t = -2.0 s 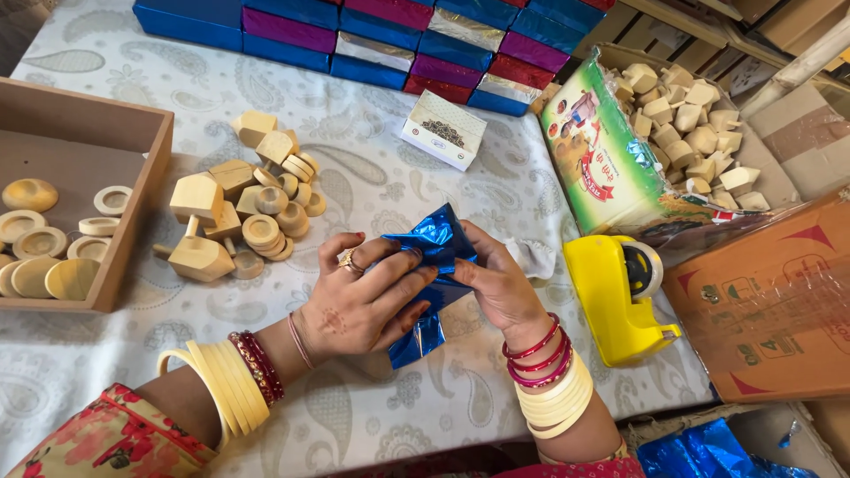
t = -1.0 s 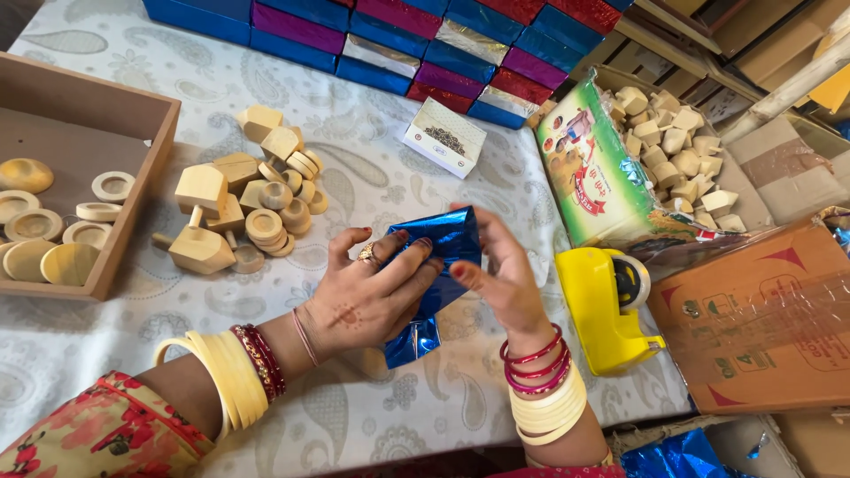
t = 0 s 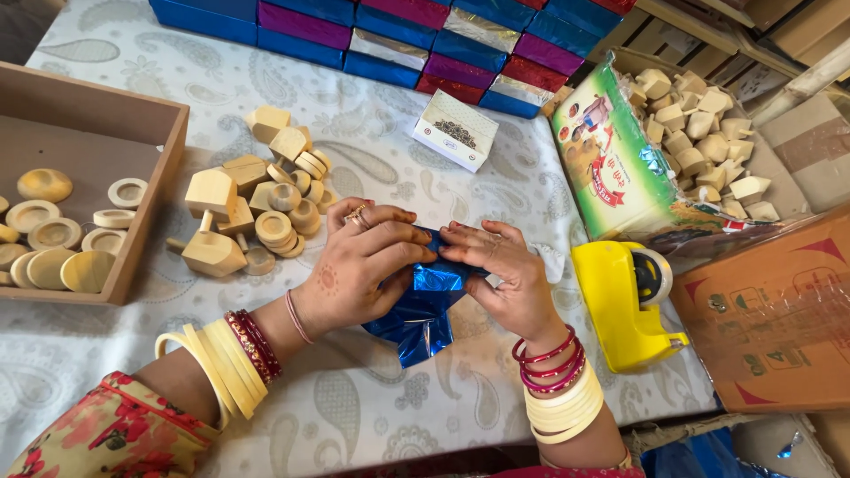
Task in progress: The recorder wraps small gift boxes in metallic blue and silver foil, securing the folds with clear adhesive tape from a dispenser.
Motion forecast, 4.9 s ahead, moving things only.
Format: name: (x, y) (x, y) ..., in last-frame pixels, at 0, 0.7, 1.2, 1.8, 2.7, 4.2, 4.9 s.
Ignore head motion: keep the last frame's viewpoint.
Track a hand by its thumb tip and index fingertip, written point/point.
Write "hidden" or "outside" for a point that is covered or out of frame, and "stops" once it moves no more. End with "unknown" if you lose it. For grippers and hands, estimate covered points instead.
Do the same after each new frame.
small box wrapped in blue foil: (422, 285) (430, 279) (422, 277) (426, 275) (425, 271) (408, 258) (427, 256)
piece of clear tape: hidden hidden hidden hidden hidden (673, 342) (458, 250)
left hand: (407, 273)/(427, 257) (411, 286)/(423, 271) (425, 268)/(405, 202) (422, 276)/(408, 214) (420, 264)/(411, 222) (411, 241)/(387, 208) (428, 239)/(398, 207)
right hand: (464, 279)/(445, 253) (452, 267)/(459, 270) (467, 279)/(463, 259) (443, 273)/(461, 216) (687, 325)/(673, 322) (660, 349)/(680, 346) (453, 249)/(486, 213)

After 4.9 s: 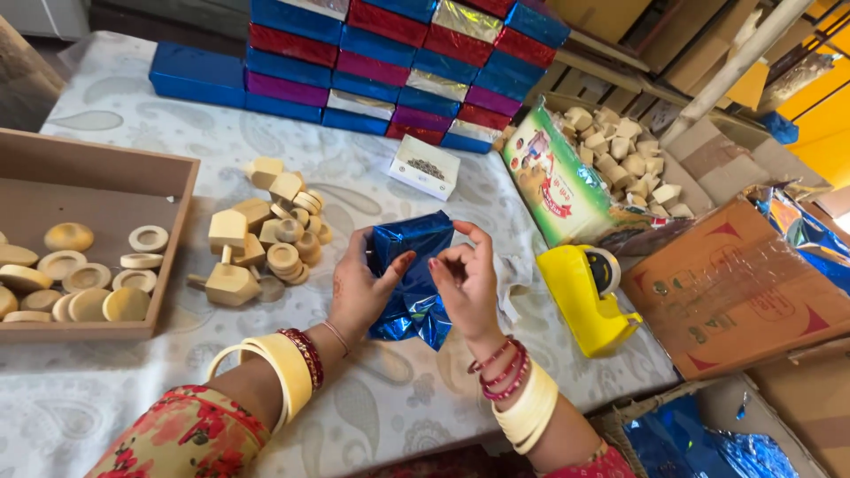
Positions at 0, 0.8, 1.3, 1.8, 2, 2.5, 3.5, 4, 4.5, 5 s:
small box wrapped in blue foil: (412, 272) (393, 244) (462, 264) (462, 262) (465, 261) (473, 261) (472, 257) (476, 262) (472, 264) (465, 263)
left hand: (411, 257)/(381, 233) (371, 236)/(354, 223) (427, 276)/(398, 212) (431, 280)/(427, 237) (450, 264)/(441, 222) (466, 255)/(457, 219) (480, 253)/(463, 201) (473, 225)/(473, 205) (442, 259)/(458, 235) (452, 241)/(455, 228)
right hand: (435, 263)/(458, 229) (433, 272)/(428, 245) (465, 252)/(463, 208) (534, 263)/(534, 201) (501, 245)/(497, 220) (527, 250)/(507, 210) (489, 255)/(464, 236) (497, 261)/(463, 234) (490, 262)/(463, 242) (476, 258)/(456, 226)

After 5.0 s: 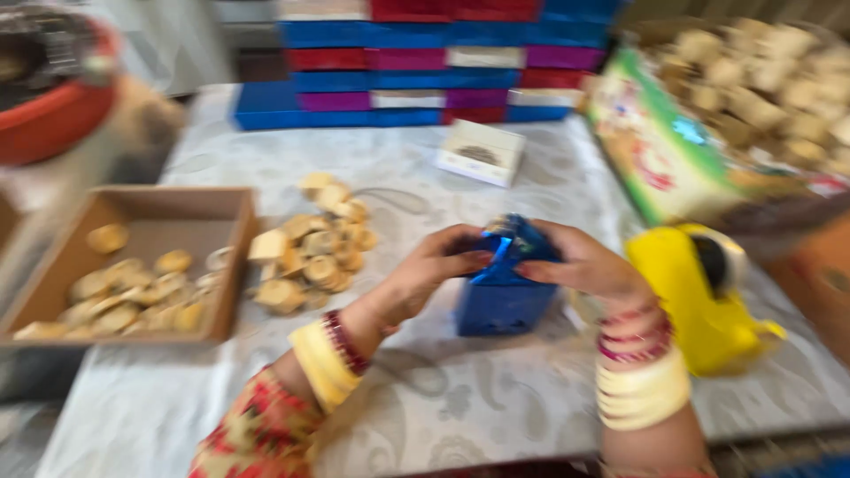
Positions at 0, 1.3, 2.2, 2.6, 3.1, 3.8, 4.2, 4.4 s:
left hand: (483, 261)/(493, 242) (470, 274)/(483, 240) (482, 261)/(487, 246) (482, 265)/(477, 237) (495, 272)/(481, 243) (488, 271)/(480, 250) (478, 283)/(477, 267) (469, 283)/(481, 270)
right hand: (520, 275)/(500, 237) (504, 280)/(495, 239) (502, 267)/(495, 237) (499, 265)/(495, 243) (498, 249)/(507, 234) (531, 278)/(524, 246) (533, 287)/(533, 268) (533, 280)/(538, 269)

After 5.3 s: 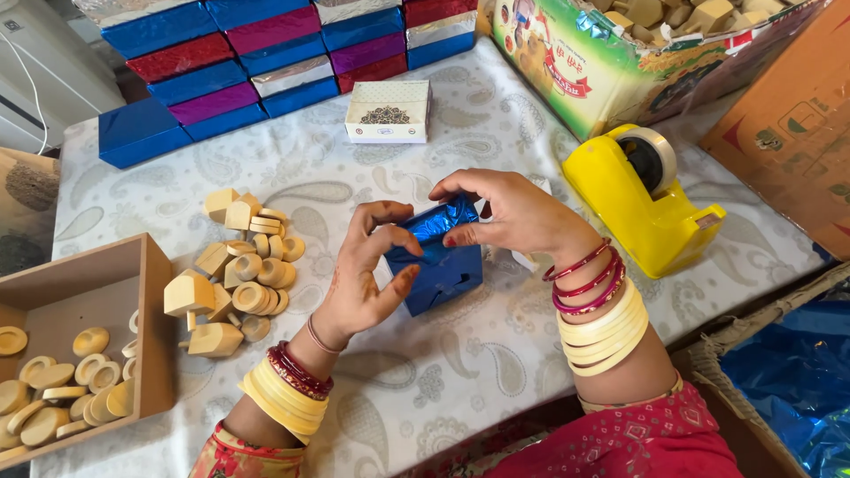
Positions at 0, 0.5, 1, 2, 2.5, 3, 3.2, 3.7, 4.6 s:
piece of clear tape: hidden hidden hidden hidden (712, 181) (747, 203) (747, 207) (722, 231) (440, 238)
left hand: (410, 269)/(416, 252) (428, 253)/(401, 214) (432, 261)/(407, 221) (442, 250)/(406, 214) (438, 248)/(407, 219) (436, 248)/(405, 219) (437, 247)/(406, 217) (436, 250)/(391, 211) (432, 245)/(389, 209)
right hand: (445, 247)/(434, 197) (451, 252)/(434, 197) (456, 252)/(433, 196) (726, 175)/(715, 182) (711, 179)/(710, 180) (735, 213)/(751, 196) (736, 217)/(754, 199) (697, 251)/(732, 224) (450, 234)/(493, 179)

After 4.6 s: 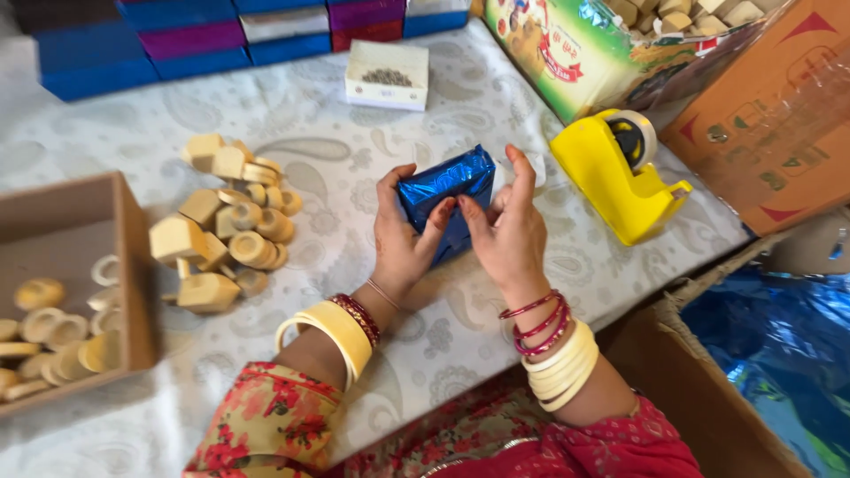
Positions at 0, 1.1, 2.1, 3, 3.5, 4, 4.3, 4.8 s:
small box wrapped in blue foil: (448, 202) (451, 221) (449, 189) (454, 206) (454, 231) (421, 325) (395, 299) (414, 250)
left hand: (450, 206)/(407, 167) (403, 191)/(382, 163) (397, 160)/(388, 135) (415, 183)/(396, 152) (437, 198)/(401, 160) (459, 289)/(411, 245) (458, 347)/(444, 293) (421, 293)/(394, 231)
right hand: (468, 197)/(518, 145) (511, 183)/(487, 160) (518, 145)/(485, 131) (519, 159)/(483, 144) (508, 186)/(481, 175) (477, 297)/(451, 256) (470, 304)/(441, 270) (461, 273)/(443, 231)

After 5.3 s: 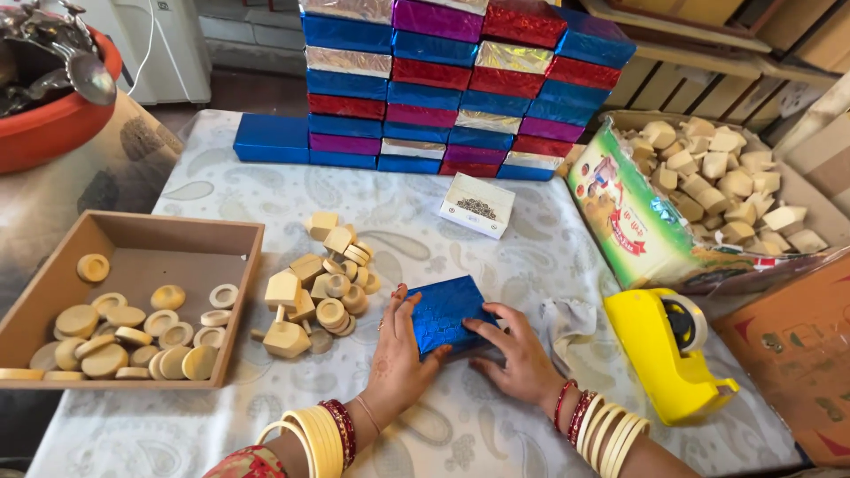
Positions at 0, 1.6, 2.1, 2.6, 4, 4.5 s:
left hand: (446, 347)/(415, 293) (443, 333)/(428, 303) stops

